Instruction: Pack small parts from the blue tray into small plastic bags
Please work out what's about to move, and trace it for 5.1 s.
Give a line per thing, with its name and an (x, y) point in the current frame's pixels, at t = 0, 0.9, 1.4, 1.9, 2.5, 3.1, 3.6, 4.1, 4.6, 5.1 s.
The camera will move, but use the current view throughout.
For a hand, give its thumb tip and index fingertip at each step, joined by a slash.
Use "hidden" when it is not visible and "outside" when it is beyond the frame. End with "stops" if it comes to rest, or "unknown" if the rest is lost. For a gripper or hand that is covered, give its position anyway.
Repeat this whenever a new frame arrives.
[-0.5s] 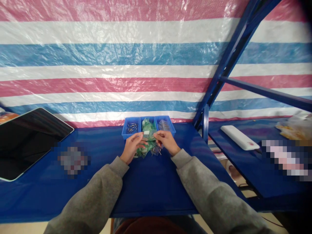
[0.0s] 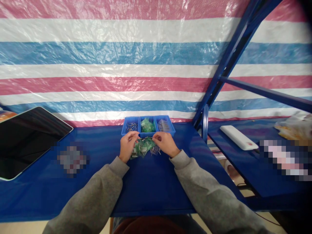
left hand: (138, 135)/(139, 134) (146, 141)/(146, 138) (146, 140)/(146, 140) (145, 141)/(143, 143) (147, 142)/(147, 142) (147, 140)/(148, 143) (146, 141)/(146, 139) (142, 138)/(144, 138) (144, 138)/(144, 139) (147, 141)/(148, 142)

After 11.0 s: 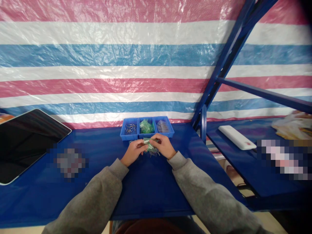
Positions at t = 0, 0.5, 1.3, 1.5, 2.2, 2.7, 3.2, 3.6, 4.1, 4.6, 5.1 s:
left hand: (149, 146)/(149, 148) (145, 141)/(145, 146) (146, 142)/(147, 145) (145, 141)/(145, 144) (146, 142)/(144, 147) (145, 142)/(143, 149) (146, 143)/(144, 148) (146, 143)/(146, 147) (143, 140)/(143, 144) (143, 141)/(143, 143) (144, 140)/(145, 140)

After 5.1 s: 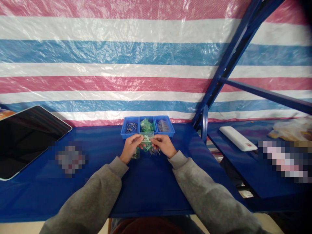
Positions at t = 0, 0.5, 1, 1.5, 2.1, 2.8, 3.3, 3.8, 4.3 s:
left hand: (145, 139)/(146, 139) (145, 141)/(144, 142) (147, 143)/(147, 140) (148, 143)/(147, 146) (147, 141)/(146, 145) (146, 140)/(146, 145) (146, 140)/(147, 142) (147, 142)/(148, 142) (149, 144)/(149, 145)

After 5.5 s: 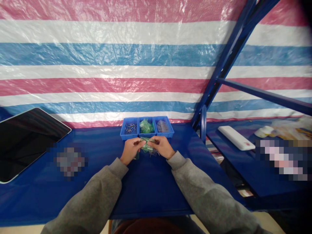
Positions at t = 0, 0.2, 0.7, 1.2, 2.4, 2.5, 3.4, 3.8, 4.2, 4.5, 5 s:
left hand: (146, 143)/(143, 148) (146, 143)/(144, 147) (149, 148)/(148, 146) (147, 145)/(147, 147) (148, 146)/(145, 148) (147, 145)/(145, 148) (147, 143)/(147, 144) (146, 142)/(147, 144) (146, 142)/(147, 143) (145, 142)/(147, 143) (145, 142)/(146, 140)

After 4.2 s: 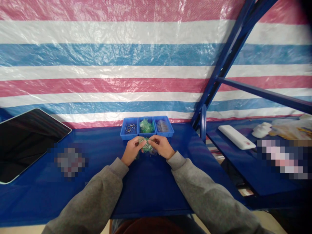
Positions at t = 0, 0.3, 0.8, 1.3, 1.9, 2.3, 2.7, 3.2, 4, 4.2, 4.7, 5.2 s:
left hand: (146, 142)/(147, 143) (145, 142)/(146, 143) (145, 142)/(145, 140) (146, 142)/(147, 141) (149, 146)/(148, 144) (150, 148)/(149, 147) (147, 143)/(147, 146) (148, 145)/(147, 146) (148, 143)/(146, 148) (148, 144)/(147, 149) (147, 142)/(146, 152) (147, 143)/(146, 146)

